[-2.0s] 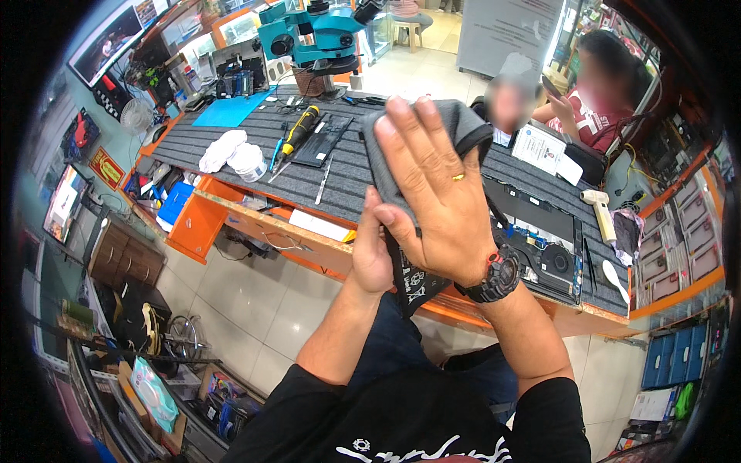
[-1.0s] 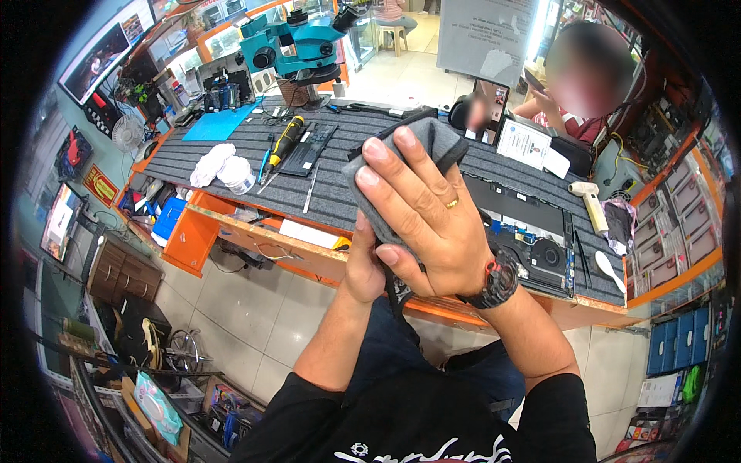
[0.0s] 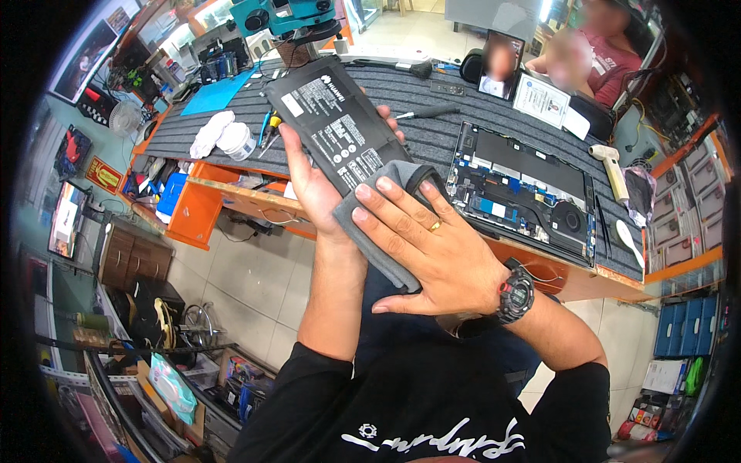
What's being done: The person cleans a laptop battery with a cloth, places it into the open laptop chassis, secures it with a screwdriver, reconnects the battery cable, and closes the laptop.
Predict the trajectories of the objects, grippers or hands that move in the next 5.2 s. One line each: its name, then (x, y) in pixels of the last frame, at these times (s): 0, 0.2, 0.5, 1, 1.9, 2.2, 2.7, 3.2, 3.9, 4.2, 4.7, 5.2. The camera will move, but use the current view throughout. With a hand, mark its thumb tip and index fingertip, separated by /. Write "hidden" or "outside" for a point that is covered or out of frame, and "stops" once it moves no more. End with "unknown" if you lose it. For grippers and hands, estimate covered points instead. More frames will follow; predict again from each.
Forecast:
black laptop battery: (362, 166) (363, 161) (357, 153) (327, 159) (320, 142) (284, 154) (289, 149) (255, 176) (288, 175) (263, 200) (357, 219) (295, 252)
folded gray cloth: (382, 220) (369, 181) (366, 163) (347, 196) (405, 223) (446, 222) (388, 218) (434, 198) (296, 191) (397, 257) (373, 220) (349, 134)
left hand: (282, 128)/(363, 89) (282, 142)/(370, 103) (255, 177)/(327, 97) (216, 165)/(309, 84) (255, 122)/(300, 91) (214, 137)/(254, 105) (234, 137)/(250, 91) (186, 173)/(239, 100) (224, 184)/(270, 120) (196, 192)/(226, 131) (307, 174)/(335, 163) (255, 218)/(280, 210)
right hand: (378, 302)/(360, 204) (354, 281)/(345, 168) (340, 289)/(336, 148) (347, 313)/(335, 178) (424, 243)/(401, 208) (450, 237)/(435, 196) (409, 246)/(383, 190) (408, 261)/(398, 170) (283, 261)/(269, 181) (408, 265)/(388, 246) (402, 261)/(352, 225) (352, 98)/(348, 112)

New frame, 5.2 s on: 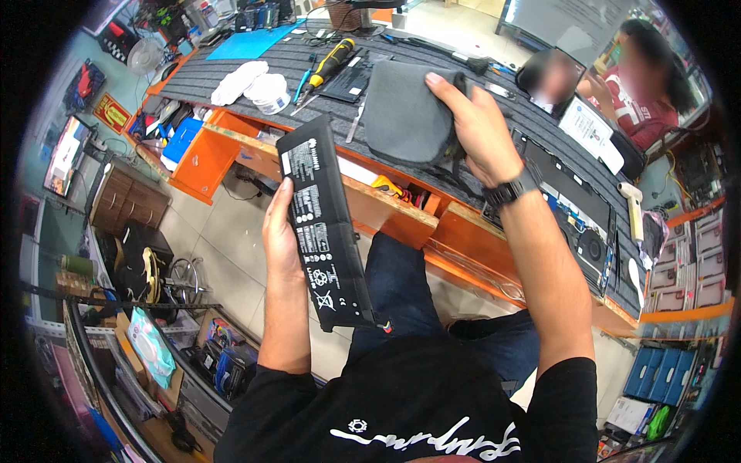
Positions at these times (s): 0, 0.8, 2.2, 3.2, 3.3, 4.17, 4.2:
black laptop battery: (324, 226) (366, 247) (574, 187) (571, 186) (571, 186) (562, 193) (562, 193)
folded gray cloth: (411, 112) (353, 96) stops
left hand: (286, 180)/(316, 176) (373, 203)/(388, 201) (539, 140)/(530, 126) (530, 157)/(526, 152) (531, 156)/(525, 150) (522, 140)/(517, 132) (522, 143)/(518, 136)
right hand: (432, 76)/(419, 89) (400, 278)/(327, 214) (595, 226)/(601, 184) (593, 233)/(596, 200) (593, 232)/(596, 200) (594, 238)/(596, 204) (594, 238)/(596, 204)

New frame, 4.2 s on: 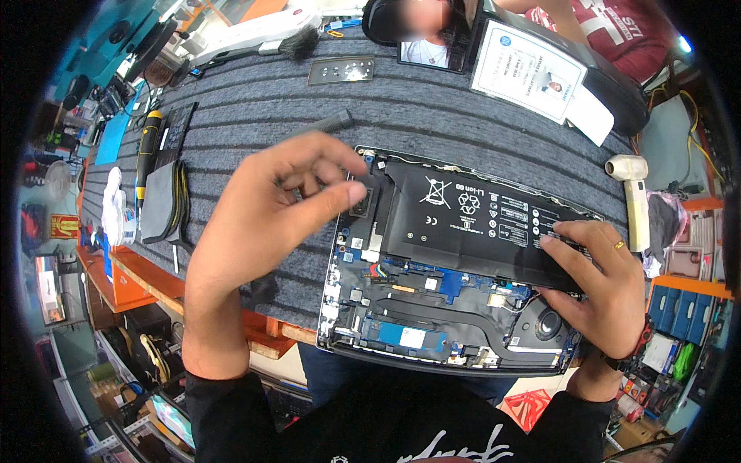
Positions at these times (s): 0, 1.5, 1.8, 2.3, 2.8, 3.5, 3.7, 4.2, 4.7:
left hand: (358, 196)/(356, 175) (381, 248)/(394, 213) (381, 248)/(394, 213) (371, 248)/(392, 216) (376, 250)/(394, 215) (368, 259)/(388, 223) (365, 267)/(388, 228) (375, 250)/(382, 212) (370, 239)/(380, 205)
right hand: (554, 293)/(555, 244) (547, 299)/(552, 244) (547, 300)/(551, 241) (556, 297)/(555, 251) (549, 299)/(549, 254) (549, 306)/(548, 264) (552, 305)/(551, 266) (548, 297)/(550, 260) (545, 303)/(544, 254)

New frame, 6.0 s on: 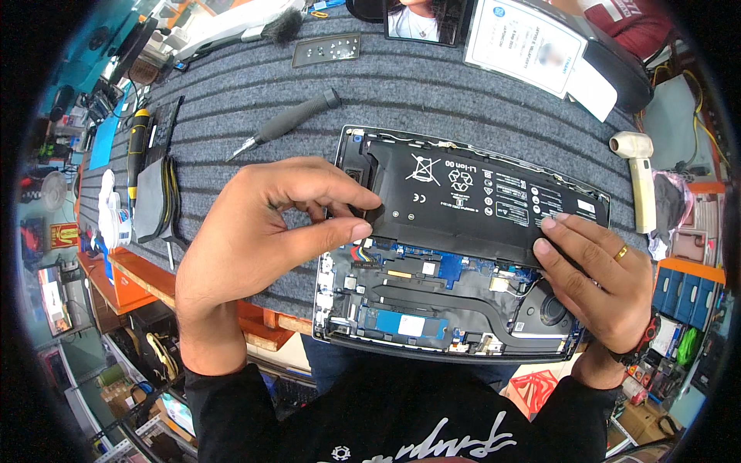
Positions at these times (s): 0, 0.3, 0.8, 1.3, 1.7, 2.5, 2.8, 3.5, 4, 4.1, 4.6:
black laptop battery: (486, 204) (482, 202) (485, 204) (484, 204) (481, 206) (474, 206) (473, 202) (470, 200) (466, 203) (460, 209) (444, 219)
left hand: (355, 238)/(371, 204) (355, 240)/(366, 199) (354, 231)/(366, 194) (342, 231)/(355, 191) (340, 229)/(355, 189) (320, 222)/(371, 201) (324, 219)/(380, 201) (332, 231)/(385, 214) (334, 227)/(374, 209) (348, 207)/(376, 181) (354, 218)/(377, 178)
right hand: (563, 279)/(548, 245) (556, 277)/(543, 244) (556, 279)/(544, 244) (552, 277)/(542, 243) (549, 276)/(552, 242) (557, 259)/(532, 236) (564, 255)/(533, 237) (555, 266)/(515, 243) (538, 266)/(508, 244) (505, 259)/(477, 236) (442, 241)/(400, 225)

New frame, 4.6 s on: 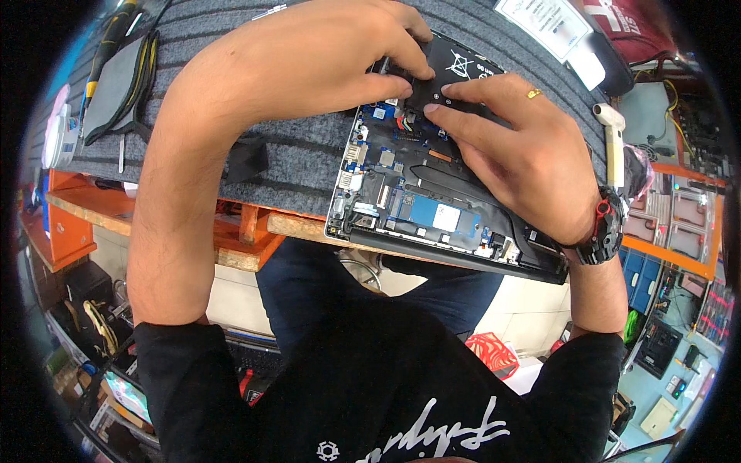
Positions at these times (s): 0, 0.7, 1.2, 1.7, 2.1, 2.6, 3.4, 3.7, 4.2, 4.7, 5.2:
gray-handled screwdriver: (322, 2) (322, 2) (322, 2) (322, 2) (322, 2) (322, 2) (322, 2) (322, 2) (357, 7) (626, 80) (650, 119)
left hand: (409, 84)/(428, 61) (396, 79)/(423, 55) (390, 129)/(419, 75) (383, 123)/(401, 95) (385, 124)/(433, 101) (392, 115)/(426, 90) outside outside (316, 10)/outside outside outside
right hand: (474, 136)/(441, 110) (492, 140)/(425, 122) (487, 133)/(472, 99) (495, 139)/(465, 107) (586, 174)/(563, 155) (622, 186)/(624, 161) (608, 236)/(613, 223) (611, 229)/(612, 223) (633, 205)/(633, 179) (658, 107)/(647, 78) (682, 154)/(675, 124)

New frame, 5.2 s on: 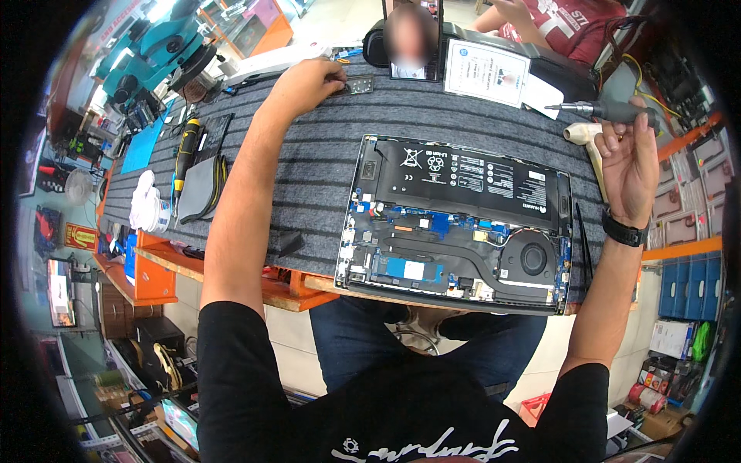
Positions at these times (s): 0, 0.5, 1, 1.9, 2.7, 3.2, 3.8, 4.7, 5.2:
gray-handled screwdriver: (604, 111) (593, 106) (509, 100) (509, 82) (452, 104) (415, 145) (408, 155) (387, 158) (388, 163)
tiny screw: (344, 83) (355, 89) (395, 116) (397, 114) (395, 181) (373, 210) (368, 212) hidden hidden
left hand: (340, 85)/(339, 78) (348, 88)/(347, 79) (379, 115)/(389, 116) (386, 109)/(400, 115) (390, 159)/(398, 126) (394, 182)/(395, 117) (391, 179)/(391, 116) (344, 80)/(345, 71) (347, 81)/(348, 75)
right hand: (646, 122)/(626, 95) (631, 122)/(614, 91) (558, 112)/(546, 70) (541, 86)/(569, 33) (439, 100)/(485, 10) (413, 168)/(418, 82) (402, 173)/(391, 88) (389, 190)/(354, 114) (393, 195)/(354, 120)

